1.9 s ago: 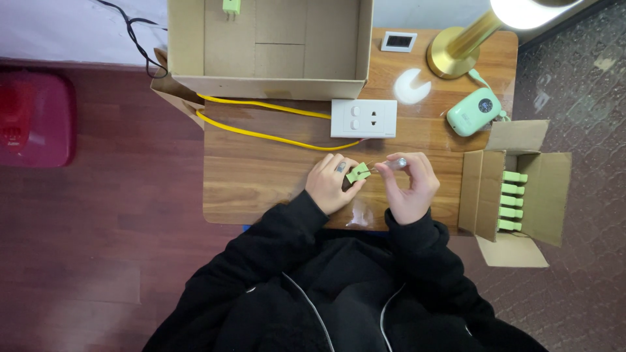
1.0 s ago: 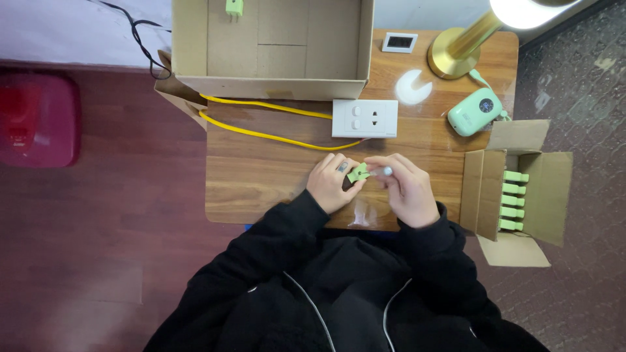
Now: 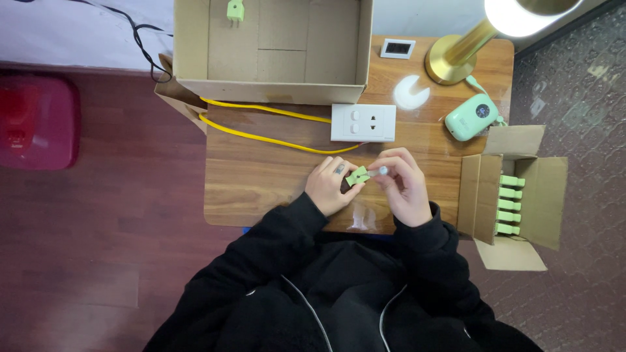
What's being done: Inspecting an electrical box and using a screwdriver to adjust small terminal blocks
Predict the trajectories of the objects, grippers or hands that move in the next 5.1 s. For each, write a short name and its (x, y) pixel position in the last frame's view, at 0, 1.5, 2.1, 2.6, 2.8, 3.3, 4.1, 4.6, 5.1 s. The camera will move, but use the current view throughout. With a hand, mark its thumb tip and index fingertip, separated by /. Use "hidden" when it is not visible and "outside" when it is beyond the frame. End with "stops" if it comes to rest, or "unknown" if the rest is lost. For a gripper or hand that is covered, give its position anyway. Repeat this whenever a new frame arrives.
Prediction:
right hand: (373, 172)/(370, 169) (370, 187)/(374, 171) (362, 183)/(377, 174) (365, 183)/(376, 167) (366, 176)/(370, 170) (361, 182)/(378, 174) (370, 175)/(378, 169) (366, 181)/(380, 172) (365, 186)/(378, 171)

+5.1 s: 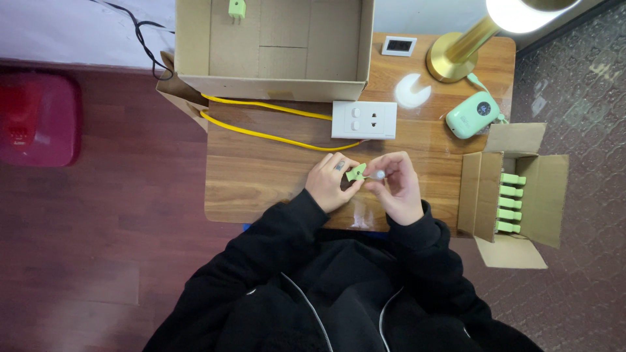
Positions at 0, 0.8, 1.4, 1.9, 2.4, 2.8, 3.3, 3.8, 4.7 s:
clear-handled screwdriver: (373, 175) (373, 172) (375, 170) (418, 159) (422, 148) stops
light green plug cover: hidden hidden hidden hidden hidden hidden (359, 183) (361, 183) (370, 165)
left hand: (361, 182)/(356, 168) (361, 182)/(357, 168) (361, 182)/(357, 167) (362, 182)/(357, 167) (361, 181)/(357, 166) (359, 182)/(354, 165) (354, 193)/(354, 177) stops
right hand: (364, 182)/(378, 167) (367, 178)/(374, 158) (373, 172)/(373, 159) (424, 171)/(430, 170) (426, 170)/(429, 165) (390, 175)/(386, 169) (364, 192)/(366, 174) (363, 193)/(364, 175) (376, 170)/(372, 164)

